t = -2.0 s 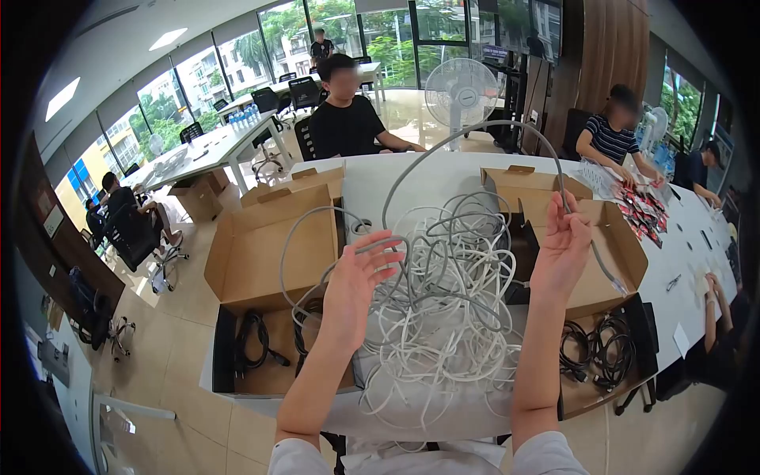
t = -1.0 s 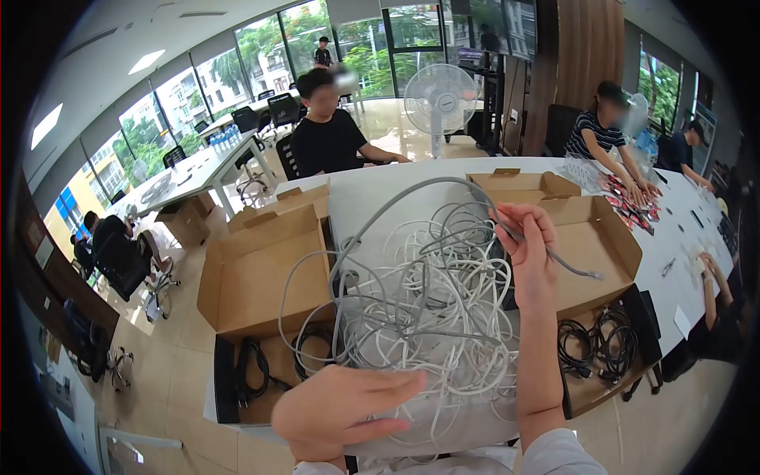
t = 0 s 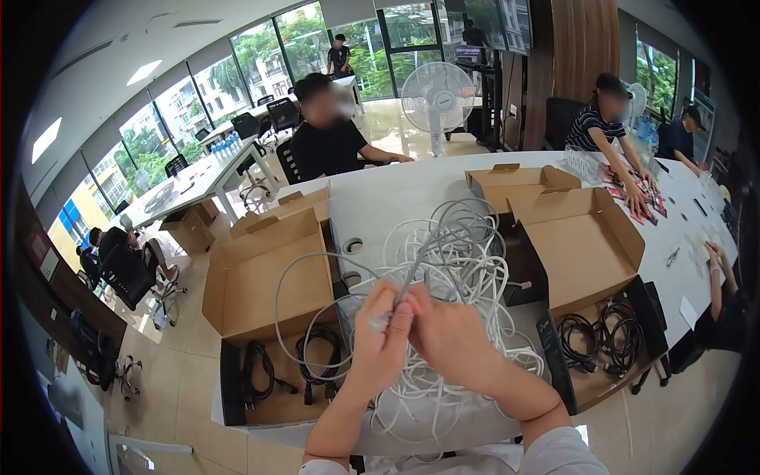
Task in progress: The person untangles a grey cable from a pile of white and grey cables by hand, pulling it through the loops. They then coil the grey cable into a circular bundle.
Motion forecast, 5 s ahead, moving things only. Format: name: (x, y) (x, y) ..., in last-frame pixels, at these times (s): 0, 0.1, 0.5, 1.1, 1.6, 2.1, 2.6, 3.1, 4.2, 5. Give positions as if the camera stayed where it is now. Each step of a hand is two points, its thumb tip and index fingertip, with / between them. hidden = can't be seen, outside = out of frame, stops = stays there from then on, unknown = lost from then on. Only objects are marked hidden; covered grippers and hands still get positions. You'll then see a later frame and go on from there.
grey network cable: (410, 275) (397, 278) (332, 297) (324, 313) (368, 290) (383, 317) (390, 317) (404, 306) (396, 311) (448, 280)
left hand: (412, 307)/(409, 308) (395, 302)/(396, 311) (219, 296)/(234, 304) (216, 312)/(237, 325) (267, 306)/(292, 319) (400, 322)/(397, 316) (411, 334)/(359, 269) (392, 317)/(381, 278) (386, 299)/(410, 317) (446, 344)/(433, 277)
right hand: (416, 328)/(416, 302) (408, 326)/(410, 293) (407, 332)/(403, 304) (353, 371)/(352, 352) (405, 309)/(399, 308) (401, 386)/(397, 373) (404, 331)/(403, 302) (444, 287)/(443, 284) (409, 310)/(403, 278) (558, 205)/(547, 218)

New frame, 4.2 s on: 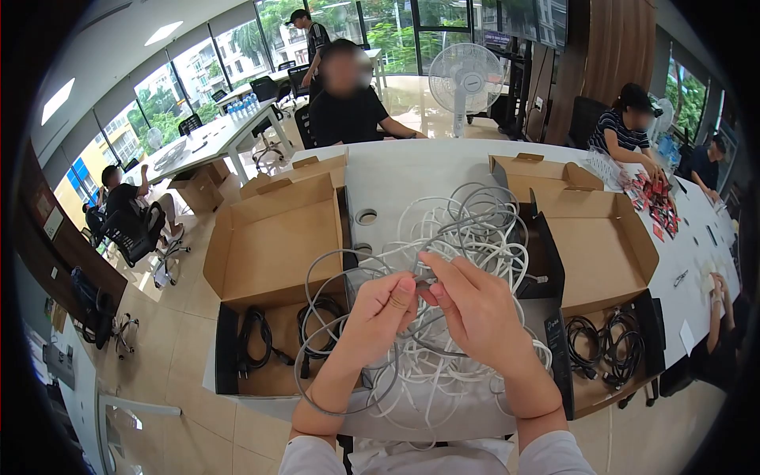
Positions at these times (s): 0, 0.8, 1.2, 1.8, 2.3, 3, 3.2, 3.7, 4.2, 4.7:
grey network cable: (418, 291) (474, 264) (445, 248) (457, 263) (441, 255) (430, 283) (421, 288) (452, 276) (441, 276) (432, 270)
left hand: (409, 277)/(430, 299) (464, 332)/(461, 259) (421, 284)/(424, 250) (447, 308)/(444, 273) (421, 295)/(405, 230) (367, 259)/(388, 274) (399, 275)/(408, 295) (426, 290)/(390, 227) (355, 257)/(384, 240) (317, 249)/(335, 247)
right hand: (432, 292)/(431, 256) (593, 202)/(581, 213) (523, 214)/(507, 231) (552, 206)/(540, 218) (512, 214)/(492, 227) (482, 236)/(477, 206) (484, 257)/(477, 208) (493, 247)/(485, 260) (484, 237)/(463, 258) (478, 271)/(464, 231)

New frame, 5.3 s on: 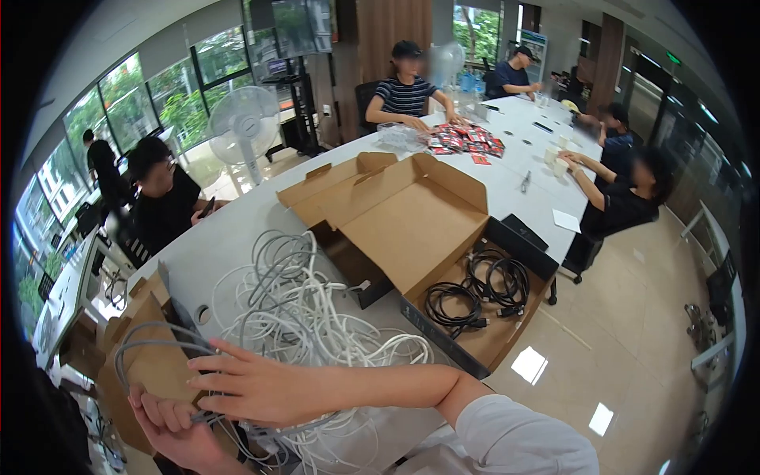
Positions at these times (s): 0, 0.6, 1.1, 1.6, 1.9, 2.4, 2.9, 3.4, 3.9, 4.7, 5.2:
grey network cable: (208, 368) (187, 384) (170, 393) (183, 384) (185, 386) (184, 388) (196, 384) (192, 386) (192, 397) (219, 389) (221, 394)
left hand: (134, 401)/(136, 395) (128, 413)/(146, 422) (115, 421)/(131, 428) (125, 409)/(143, 419) (126, 408)/(146, 418) (127, 411)/(149, 421) (150, 405)/(169, 397) (194, 433)/(170, 379) (205, 413)/(177, 384) (165, 412)/(181, 389) (180, 383)/(186, 373)
right hand: (242, 413)/(207, 402) (244, 379)/(208, 378) (264, 378)/(227, 376) (245, 352)/(220, 352) (248, 364)/(220, 367) (252, 351)/(210, 346) (245, 386)/(232, 375) (238, 416)/(239, 399) (234, 410)/(237, 393) (231, 354)/(225, 349) (228, 342)/(222, 361)

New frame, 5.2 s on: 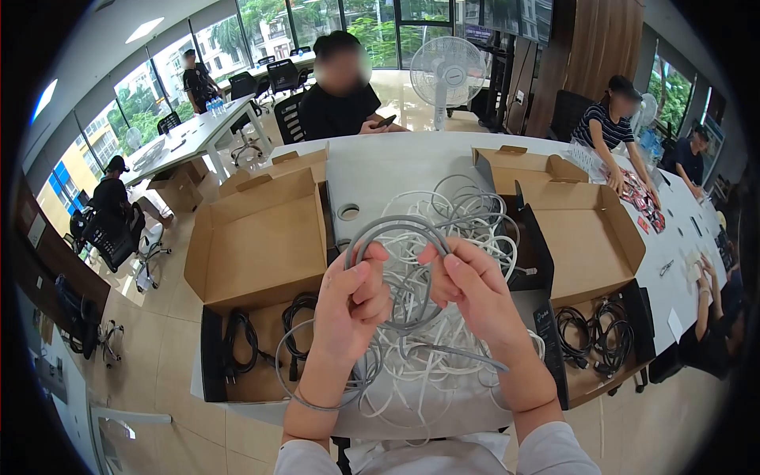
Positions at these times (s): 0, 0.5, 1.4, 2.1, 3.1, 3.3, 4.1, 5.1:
grey network cable: (406, 297) (418, 297) (427, 290) (415, 286) (407, 289) (407, 287) (408, 285) (416, 286)
left hand: (363, 263)/(377, 256) (386, 291)/(403, 256) (395, 299)/(419, 280) (358, 267)/(380, 289) (380, 264)/(388, 265) (387, 276)/(392, 274) (415, 289)/(412, 286) (419, 301)/(398, 315)
right hand: (453, 252)/(429, 266) (472, 238)/(456, 268) (484, 232)/(468, 262) (468, 257)/(449, 283) (453, 270)/(440, 294) (456, 263)/(443, 288) (447, 257)/(429, 254) (438, 270)/(436, 285)

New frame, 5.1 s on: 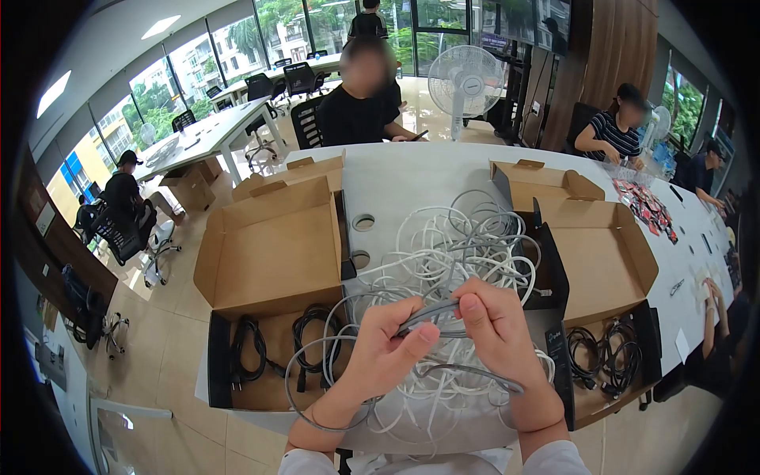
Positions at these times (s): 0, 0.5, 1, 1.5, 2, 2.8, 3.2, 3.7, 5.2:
grey network cable: (437, 313) (433, 313) (440, 322) (475, 310) (443, 300) (446, 322) (459, 314) (449, 309) (478, 297)
left hand: (440, 330)/(417, 342) (437, 330)/(417, 335) (441, 330)/(426, 282) (451, 338)/(453, 309) (375, 304)/(405, 332) (431, 324)/(433, 330) (449, 334)/(446, 300) (396, 308)/(415, 334) (457, 333)/(443, 278)
right hand: (460, 299)/(456, 312) (459, 303)/(448, 293) (452, 323)/(443, 283) (522, 279)/(506, 274) (508, 266)/(478, 264) (447, 331)/(453, 317) (493, 299)/(488, 303) (487, 303)/(476, 309) (560, 255)/(540, 251)

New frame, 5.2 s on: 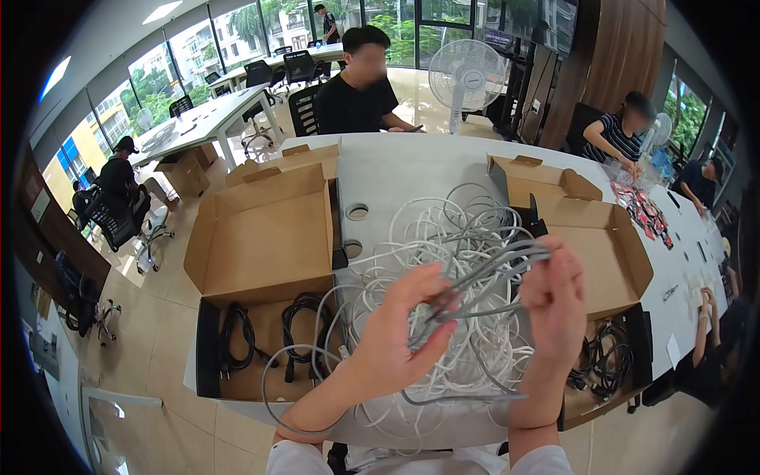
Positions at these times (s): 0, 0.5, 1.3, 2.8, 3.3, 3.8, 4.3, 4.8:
grey network cable: (473, 291) (507, 262) (472, 280) (517, 265) (458, 267) (411, 272) (426, 288) (431, 297)
left hand: (450, 328)/(437, 270) (458, 320)/(435, 238) (436, 316)/(441, 278) (449, 345)/(405, 240) (437, 333)/(447, 288) (323, 246)/(361, 288) (417, 293)/(423, 304) (358, 262)/(404, 312)
right hand: (559, 251)/(538, 246) (596, 238)/(570, 235) (579, 223)/(557, 233) (627, 243)/(610, 243) (541, 257)/(514, 275) (453, 304)/(451, 248) (464, 295)/(445, 311) (478, 264)/(451, 302)

